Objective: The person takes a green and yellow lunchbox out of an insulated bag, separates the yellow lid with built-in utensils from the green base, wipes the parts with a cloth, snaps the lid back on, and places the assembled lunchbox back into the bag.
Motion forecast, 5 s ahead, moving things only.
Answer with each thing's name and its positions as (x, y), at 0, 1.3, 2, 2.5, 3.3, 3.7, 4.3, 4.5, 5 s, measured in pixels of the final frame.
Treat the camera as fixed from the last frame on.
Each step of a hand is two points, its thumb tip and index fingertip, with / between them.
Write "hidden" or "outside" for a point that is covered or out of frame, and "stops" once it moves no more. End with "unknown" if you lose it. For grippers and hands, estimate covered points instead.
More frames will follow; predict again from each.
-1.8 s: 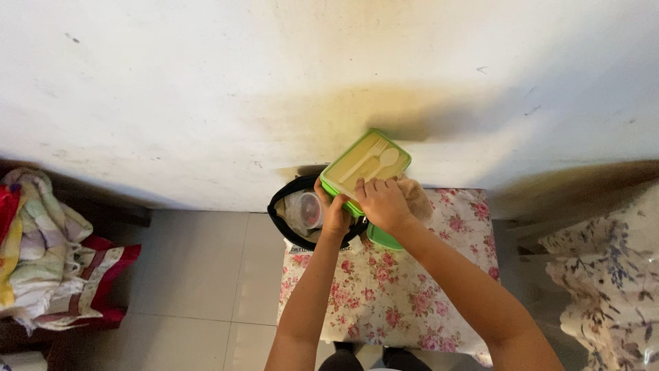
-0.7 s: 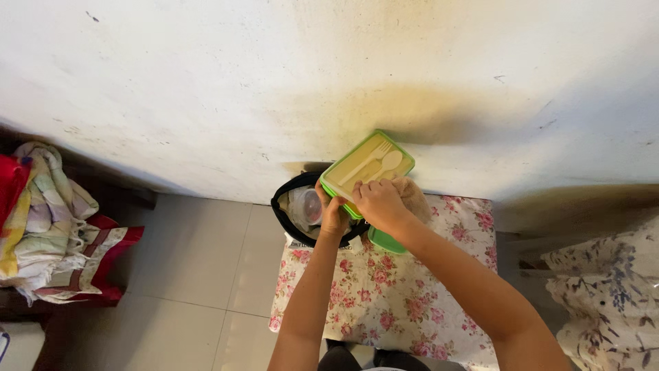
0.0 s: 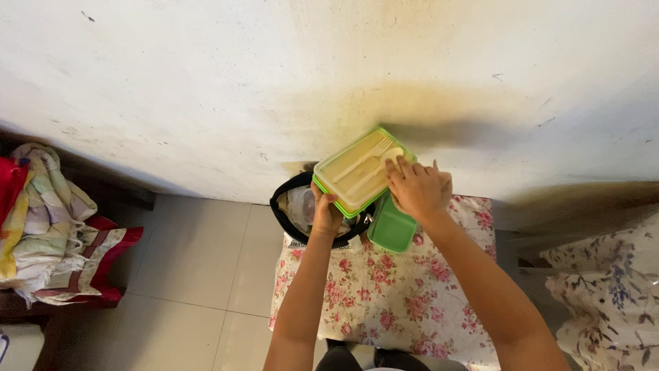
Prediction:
green lunchbox base: (364, 173) (350, 197) (360, 205) (361, 204) (370, 205) (370, 210) (384, 207) (395, 219) (390, 226)
clear plastic lid: (364, 169) (428, 187) (399, 217) (401, 214) hidden hidden hidden hidden hidden
yellow inner lid tray: (364, 171) (350, 196) (360, 204) (361, 203) (370, 203) (370, 210) (384, 206) (395, 219) (390, 226)
cream plastic fork and spoon: (371, 166) (353, 191) (363, 199) (366, 198) (377, 201) (380, 202) (415, 202) (430, 209) (436, 230)
beige wiping cloth: (440, 188) (425, 251) (403, 268) (406, 244) (390, 231) (392, 226) (422, 228) (434, 236) (442, 257)
left hand: (335, 197)/(322, 171) (324, 225)/(323, 206) (332, 231)/(334, 216) (336, 231)/(330, 209) (345, 235)/(338, 209) (347, 239)/(342, 210) (365, 232)/(359, 217) (375, 236)/(368, 226) (375, 242)/(360, 239)
right hand: (389, 181)/(392, 160) (430, 212)/(430, 210) (402, 232)/(402, 240) (414, 211)/(418, 213) (399, 191)/(406, 190) (397, 187)/(399, 187) (438, 194)/(437, 193) (452, 203)/(451, 200) (459, 224)/(458, 226)

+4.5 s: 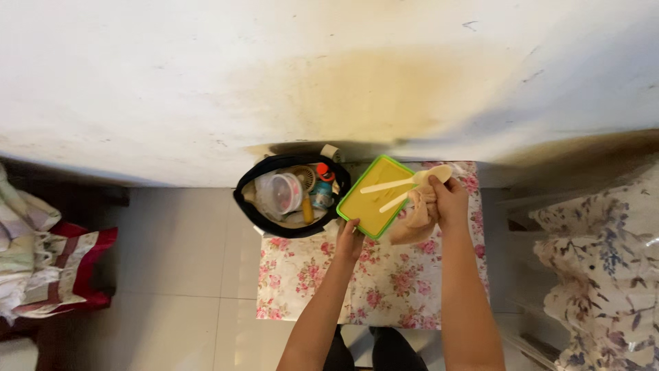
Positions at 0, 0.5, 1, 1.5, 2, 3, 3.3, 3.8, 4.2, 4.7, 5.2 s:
green lunchbox base: (377, 197) (374, 203) (374, 205) (379, 211) stops
yellow inner lid tray: (377, 197) (376, 202) (375, 205) (376, 216) stops
cream plastic fork and spoon: (410, 185) (420, 206) (408, 208) (386, 215) (358, 204) (336, 205) (335, 203) (339, 200) (337, 203) (335, 216) (341, 206)
beige wiping cloth: (416, 214) (427, 234) (417, 238) (408, 242) (377, 234) (358, 202) (365, 195) (357, 203) (373, 186) (350, 200) (362, 188)
left hand: (356, 218)/(349, 208) (358, 223)/(343, 220) (351, 219)/(346, 212) (352, 208)/(365, 210) (353, 220)/(361, 217) (342, 224)/(348, 219) (342, 221)/(346, 214) (345, 223)/(350, 210) (345, 222)/(347, 219) (343, 226)/(348, 219) (342, 220)/(347, 222)
right hand: (433, 177)/(432, 173) (443, 198)/(443, 199) (428, 199)/(429, 197) (404, 202)/(404, 202) (376, 193)/(373, 194) (361, 180)/(371, 171) (378, 157)/(397, 154) (354, 195)/(363, 188) (390, 168)/(380, 173) (352, 203)/(359, 184) (368, 200)/(358, 183)

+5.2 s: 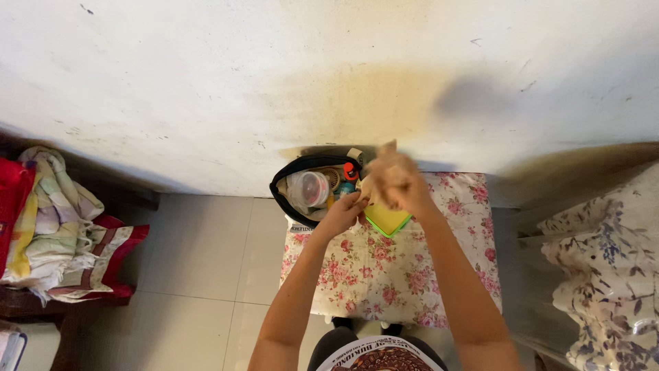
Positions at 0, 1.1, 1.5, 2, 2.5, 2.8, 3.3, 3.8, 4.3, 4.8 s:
cream plastic fork and spoon: (364, 191) (363, 176) (372, 190) (357, 192) (359, 193) (359, 194) (359, 196) (344, 186) (330, 176) (322, 173)
beige wiping cloth: (385, 172) (381, 182) (402, 170) (373, 180) (404, 165) (363, 182) (406, 158) (357, 182) (349, 191) (339, 203)
left hand: (365, 202)/(369, 206) (367, 194)/(372, 187) (373, 205)/(382, 213) (366, 204)/(369, 195) (366, 209)/(371, 211) (370, 218)/(376, 218) (356, 209)/(355, 218) (355, 212)/(355, 206) (336, 192)/(344, 185) (327, 186)/(333, 179)
right hand: (390, 183)/(382, 168) (373, 182)/(382, 169) (403, 170)/(412, 159) (372, 183)/(383, 162) (400, 162)/(404, 156) (363, 178)/(369, 169) (414, 152)/(410, 150) (357, 183)/(365, 169) (345, 189)/(348, 178) (336, 211)/(341, 192)

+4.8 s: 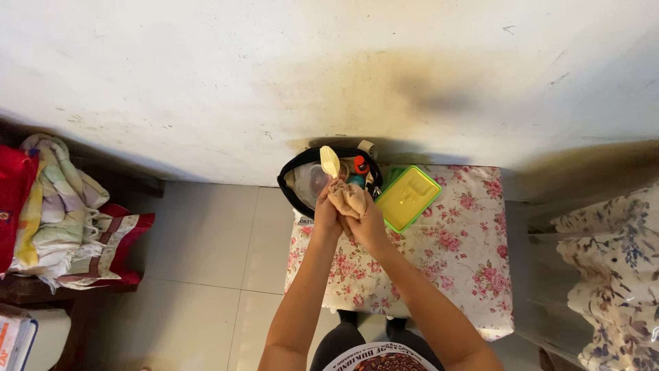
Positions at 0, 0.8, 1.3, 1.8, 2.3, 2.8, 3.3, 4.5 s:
green lunchbox base: (408, 198) (408, 198) (408, 198) (408, 198) (408, 198) (402, 199) (406, 208) (376, 196)
yellow inner lid tray: (408, 197) (408, 197) (408, 197) (408, 197) (408, 197) (402, 198) (406, 208) (376, 199)
cream plastic fork and spoon: (331, 170) (319, 175) (347, 179) (349, 172) (348, 178) stops
beige wiping cloth: (347, 201) (377, 214) (384, 220) (400, 230) (419, 231) (428, 242) (437, 217) (399, 222)
left hand: (335, 183)/(341, 175) (319, 187)/(316, 176) (345, 194)/(343, 180) (350, 194)/(346, 175) (385, 225)/(384, 219) (383, 211)/(361, 203) (376, 218)/(369, 212) (342, 204)/(341, 195)
right hand: (344, 210)/(349, 190) (373, 220)/(382, 204) (380, 221)/(389, 210) (396, 227)/(406, 220) (416, 228)/(423, 224) (425, 236)/(435, 230) (435, 216)/(452, 199) (386, 197)/(397, 192)

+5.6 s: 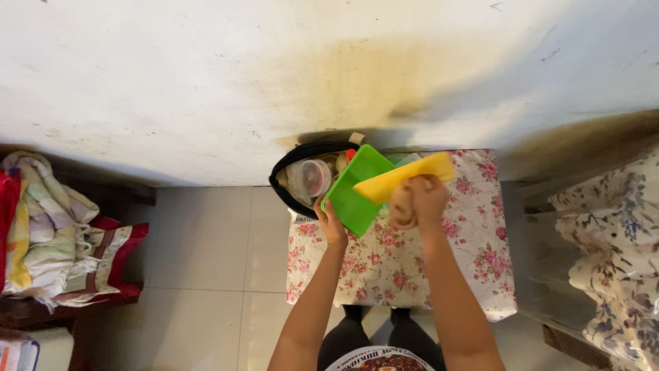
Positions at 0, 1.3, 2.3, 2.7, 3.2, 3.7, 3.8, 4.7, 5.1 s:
green lunchbox base: (360, 190) (409, 177) (404, 189) stops
yellow inner lid tray: (404, 177) (454, 198) (390, 180) (373, 184) (380, 182) (376, 188) (375, 188) stops
beige wiping cloth: (403, 207) (445, 227) (386, 187) (388, 166) (375, 179) (398, 169) (398, 173) (392, 166) (380, 171)
left hand: (325, 202)/(325, 195) (372, 195)/(372, 194) (368, 193)/(371, 191) (352, 195)/(354, 188) stops
right hand: (417, 179)/(417, 175) (460, 202)/(458, 202) (380, 187)/(387, 179) (387, 173)/(388, 158) (371, 186)/(373, 170) (390, 179)/(395, 162) (394, 175)/(394, 162) (387, 177)/(379, 175) (377, 184)/(369, 178)

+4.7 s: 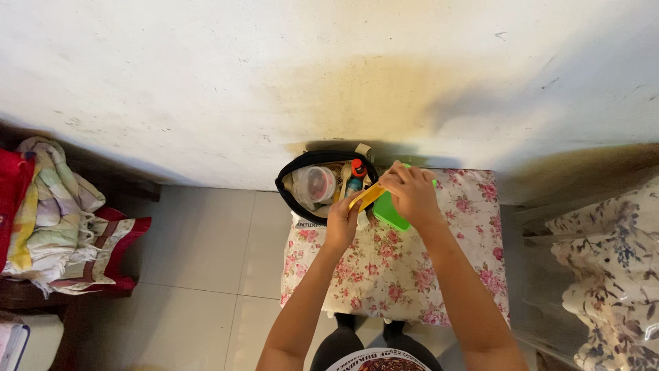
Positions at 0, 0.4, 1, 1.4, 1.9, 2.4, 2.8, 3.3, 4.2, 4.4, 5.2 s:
yellow inner lid tray: (376, 191) (373, 190) (380, 193) (383, 194) (377, 197) (371, 194) (363, 202) (357, 190) (362, 197) stops
beige wiping cloth: (394, 174) (382, 178) (374, 187) (379, 188) (384, 190) (413, 188) (401, 186) (381, 182) (377, 191) (387, 186) (392, 195)
left hand: (359, 201)/(362, 192) (358, 200)/(359, 191) (360, 202)/(362, 192) (362, 204)/(364, 196) (360, 203)/(361, 194) (349, 203)/(350, 195) (345, 212)/(347, 198) (349, 183)/(349, 175) (350, 190)/(350, 180) (346, 191)/(346, 181) (341, 191)/(342, 184)
right hand: (388, 184)/(381, 181) (378, 190)/(371, 184) (369, 200)/(359, 198) (366, 205)/(361, 201) (378, 189)/(372, 190) (401, 169)/(404, 160) (389, 171)/(385, 165) (370, 168)/(369, 161) (366, 182)/(360, 174) (377, 171)/(375, 163) (385, 168)/(388, 159)

